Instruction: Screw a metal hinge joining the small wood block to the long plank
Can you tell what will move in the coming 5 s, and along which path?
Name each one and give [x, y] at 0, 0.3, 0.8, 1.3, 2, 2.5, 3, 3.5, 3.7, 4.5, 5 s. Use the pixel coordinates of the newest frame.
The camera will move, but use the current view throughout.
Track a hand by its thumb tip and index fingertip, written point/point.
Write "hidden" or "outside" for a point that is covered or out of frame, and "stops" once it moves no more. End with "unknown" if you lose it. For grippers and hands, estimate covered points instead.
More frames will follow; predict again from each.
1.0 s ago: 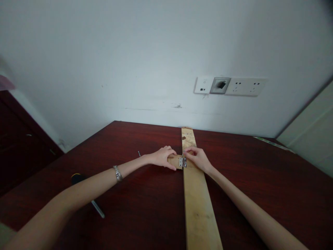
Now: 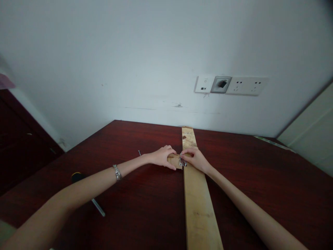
small silver screw: [139, 152] [139, 152] [139, 152] [139, 152] [139, 152] [139, 152] [139, 154] [143, 153] [148, 148] [161, 151] [164, 152]
left hand: [175, 172]/[177, 157] [175, 172]/[177, 157] [175, 172]/[177, 157] [175, 172]/[178, 157] [146, 149]/[152, 149] [137, 153]/[142, 151] [139, 154]/[140, 154] [140, 154]/[140, 154] [145, 149]/[146, 150] [163, 153]/[162, 153] [162, 146]/[164, 147]
right hand: [181, 156]/[180, 157] [182, 157]/[181, 158] [184, 157]/[180, 155] [188, 153]/[184, 151] [190, 153]/[186, 151] [188, 153]/[185, 152] [188, 153]/[185, 153] [188, 154]/[185, 153] [188, 154]/[185, 152] [167, 150]/[162, 150] [168, 152]/[167, 153]

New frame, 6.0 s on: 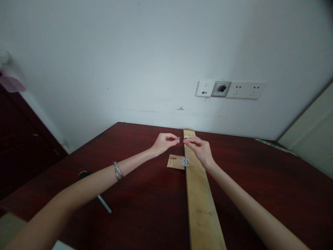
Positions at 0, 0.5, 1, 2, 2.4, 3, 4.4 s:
small silver screw: [178, 139] [183, 139] [184, 141] [183, 159] [183, 160] [183, 161] hidden
left hand: [180, 142]/[179, 142] [182, 141]/[181, 140] [185, 143]/[179, 141] [180, 173]/[181, 157] stops
right hand: [185, 142]/[184, 142] [186, 141]/[184, 140] [184, 141]/[184, 141] [184, 159]/[184, 158] [183, 160]/[182, 160] [183, 161]/[182, 162] [185, 164]/[184, 164]

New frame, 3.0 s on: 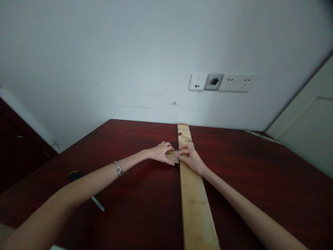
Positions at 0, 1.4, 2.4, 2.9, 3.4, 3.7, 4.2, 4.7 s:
left hand: [174, 166]/[174, 154] [173, 167]/[174, 153] [174, 166]/[174, 153] [174, 166]/[174, 153] [173, 168]/[174, 154] [173, 169]/[175, 152] [161, 151]/[162, 146] [111, 137]/[114, 137]
right hand: [176, 156]/[176, 156] [179, 158]/[177, 158] [179, 159]/[178, 159] [179, 159]/[178, 159] [181, 158]/[179, 154] [185, 153]/[182, 151] [186, 149]/[183, 147] [114, 169]/[114, 164]

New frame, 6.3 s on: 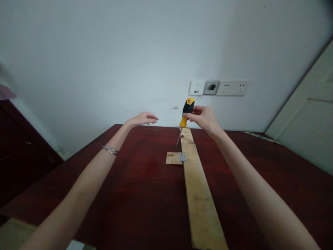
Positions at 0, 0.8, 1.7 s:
yellow and black screwdriver: [184, 120] [188, 126] [185, 130]
left hand: [157, 121]/[159, 121] [174, 168]/[176, 150] [177, 169]/[178, 154]
right hand: [184, 115]/[184, 113] [189, 124]/[195, 106] [186, 128]/[188, 112]

